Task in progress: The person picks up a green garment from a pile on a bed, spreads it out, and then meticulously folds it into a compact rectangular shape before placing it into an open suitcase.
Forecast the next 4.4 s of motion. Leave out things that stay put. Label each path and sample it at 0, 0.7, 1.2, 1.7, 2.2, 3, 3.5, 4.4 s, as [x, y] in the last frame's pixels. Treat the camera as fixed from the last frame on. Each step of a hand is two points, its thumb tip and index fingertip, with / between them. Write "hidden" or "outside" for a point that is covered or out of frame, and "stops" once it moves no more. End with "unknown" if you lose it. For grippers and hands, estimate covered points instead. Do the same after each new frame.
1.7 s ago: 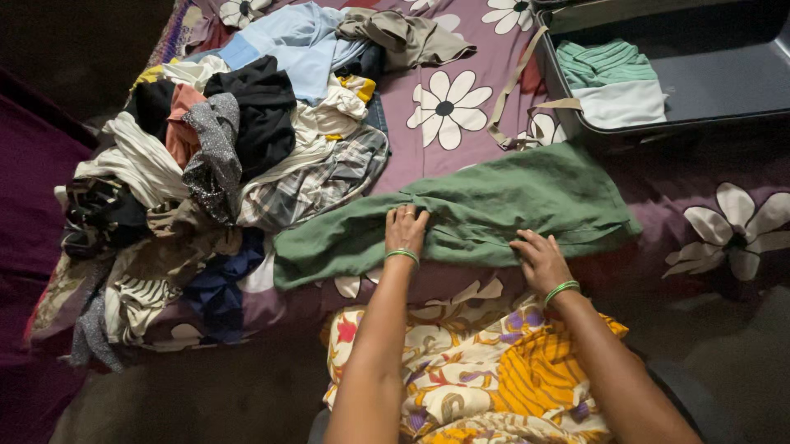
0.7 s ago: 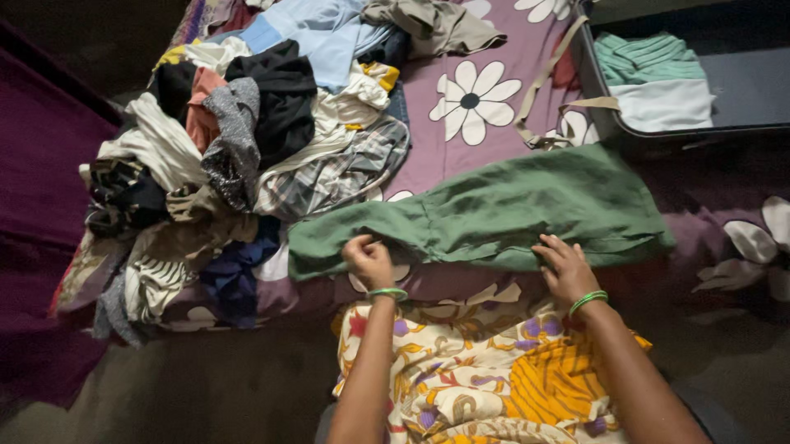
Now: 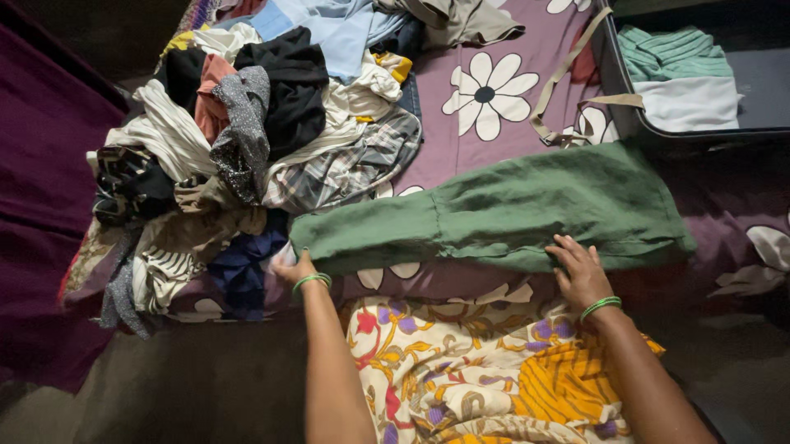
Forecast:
green dress: [500, 216] [502, 213] [495, 216] [489, 228] [487, 229] [474, 226] stops
left hand: [302, 244]/[276, 249] [445, 231]/[429, 206] [416, 222]/[395, 200] [476, 224]/[469, 198] [475, 221]/[468, 196] stops
right hand: [556, 272]/[550, 249] [473, 233]/[474, 209] [530, 214]/[536, 191] [521, 205]/[526, 183] [601, 186]/[619, 167] [595, 182]/[620, 164] [605, 228]/[630, 206] [536, 220]/[550, 196]

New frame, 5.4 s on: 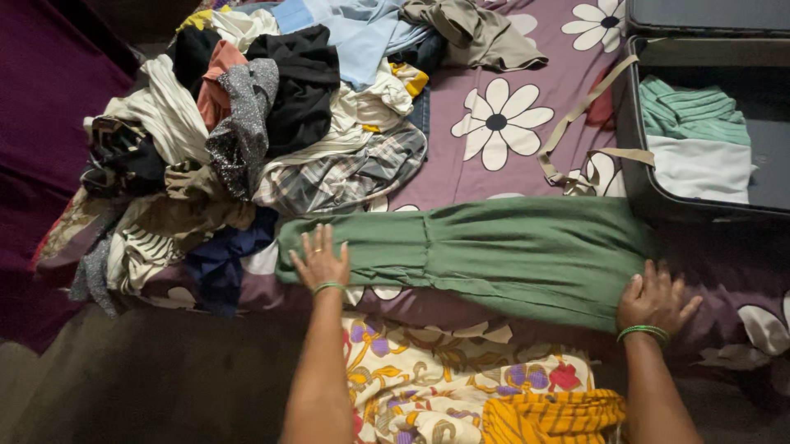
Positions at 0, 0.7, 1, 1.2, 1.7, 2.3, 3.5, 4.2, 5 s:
green dress: [475, 250] [486, 247] [487, 256] [486, 256] [494, 244] [477, 249] [468, 238] [460, 239] [455, 235]
left hand: [345, 247]/[326, 225] [486, 258]/[484, 231] [478, 268]/[473, 239] [475, 273]/[469, 244] [467, 279]/[459, 249] [451, 290]/[449, 256] [518, 255]/[523, 245] [520, 242]/[512, 238] [507, 277]/[508, 245]
right hand: [637, 278]/[649, 265] [493, 260]/[496, 234] [571, 274]/[585, 254] [613, 278]/[630, 262] [501, 272]/[505, 249] [710, 317]/[722, 306] [650, 261]/[694, 261] [528, 265]/[531, 242] [535, 260]/[542, 239]

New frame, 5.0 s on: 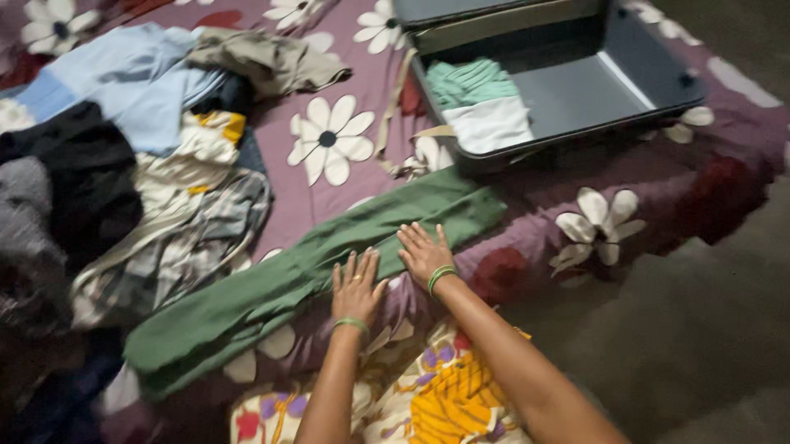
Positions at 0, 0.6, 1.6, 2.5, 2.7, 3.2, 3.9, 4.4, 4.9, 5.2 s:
green dress: [323, 265] [322, 269] [323, 267] [317, 268] [314, 270] [313, 275] [310, 275] [312, 275] [311, 275] [305, 276]
left hand: [386, 282]/[374, 252] [387, 285]/[377, 256] [420, 257]/[396, 229] [373, 258]/[350, 237] [367, 260]/[352, 238] stops
right hand: [404, 253]/[402, 232] [465, 220]/[477, 198] [469, 217]/[482, 194] [393, 241]/[393, 214] [371, 247]/[368, 222] [435, 203]/[443, 181] [513, 197]/[521, 190] [491, 218]/[502, 217] [480, 212]/[494, 213] [461, 213]/[468, 205]

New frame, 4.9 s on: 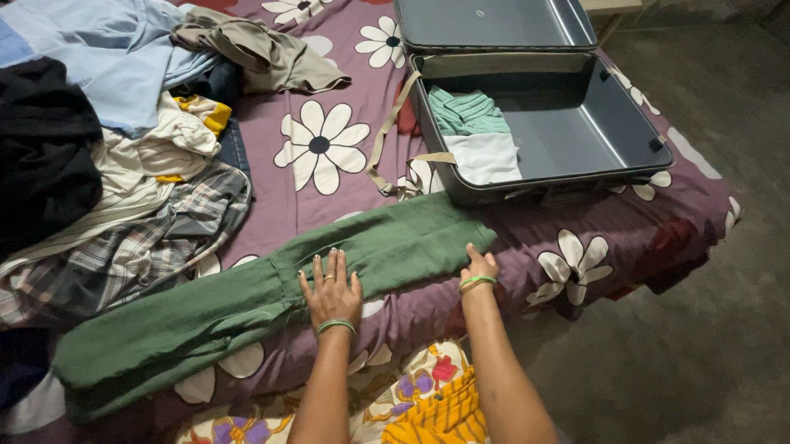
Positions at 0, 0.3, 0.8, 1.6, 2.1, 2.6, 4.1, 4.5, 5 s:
green dress: [286, 286] [281, 287] [273, 290] [269, 292] [269, 289] [268, 290] [273, 286] [271, 286] [266, 292]
left hand: [353, 275]/[338, 250] [353, 275]/[338, 250] [353, 275]/[338, 251] [353, 276]/[337, 251] [352, 275]/[337, 250] [353, 275]/[337, 251] [352, 275]/[339, 251] [371, 259]/[358, 232] [403, 232]/[402, 213]
right hand: [469, 246]/[482, 249] [453, 244]/[460, 238] [431, 271]/[419, 248] [441, 274]/[427, 258] [439, 265]/[426, 250] [432, 229]/[439, 212] [391, 236]/[400, 211] [390, 239]/[399, 215] [399, 249]/[400, 220]

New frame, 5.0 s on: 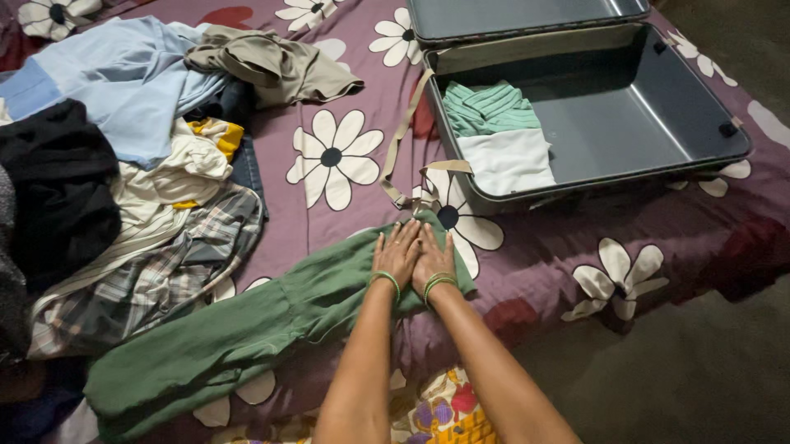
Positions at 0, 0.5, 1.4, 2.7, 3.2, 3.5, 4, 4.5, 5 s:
green dress: [286, 314] [290, 310] [291, 308] [286, 303] [328, 295] [326, 299] [308, 308] [302, 314] [301, 313]
left hand: [418, 243]/[417, 223] [419, 246]/[420, 223] [423, 247]/[425, 225] [422, 304]/[410, 272] [457, 303]/[442, 269] [456, 307]/[442, 274] [435, 315]/[421, 281] [409, 324]/[394, 293] [391, 320]/[386, 290]
right hand: [415, 261]/[415, 230] [422, 290]/[428, 259] [424, 290]/[430, 260] [434, 246]/[450, 228] [474, 247]/[491, 231] [469, 245]/[476, 227] [428, 251]/[429, 231] [395, 281]/[390, 254] [402, 267]/[404, 259]

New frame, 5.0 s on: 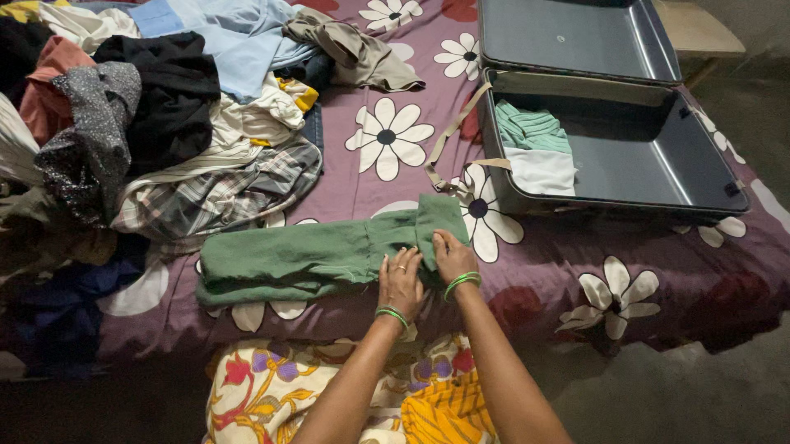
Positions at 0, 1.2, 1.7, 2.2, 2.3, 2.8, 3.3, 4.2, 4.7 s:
left hand: [416, 281]/[418, 254] [436, 290]/[438, 260] [437, 286]/[440, 256] [434, 262]/[417, 243] [433, 268]/[417, 253] [427, 278]/[416, 264] [441, 240]/[444, 224] [444, 240]/[445, 219] [444, 247]/[443, 224]
right hand: [437, 237]/[438, 234] [423, 226]/[428, 206] [425, 226]/[429, 206] [444, 223]/[440, 209] [438, 233]/[435, 216] [424, 260]/[423, 238] [432, 266]/[434, 241] [435, 281]/[444, 256] [433, 292]/[444, 264]

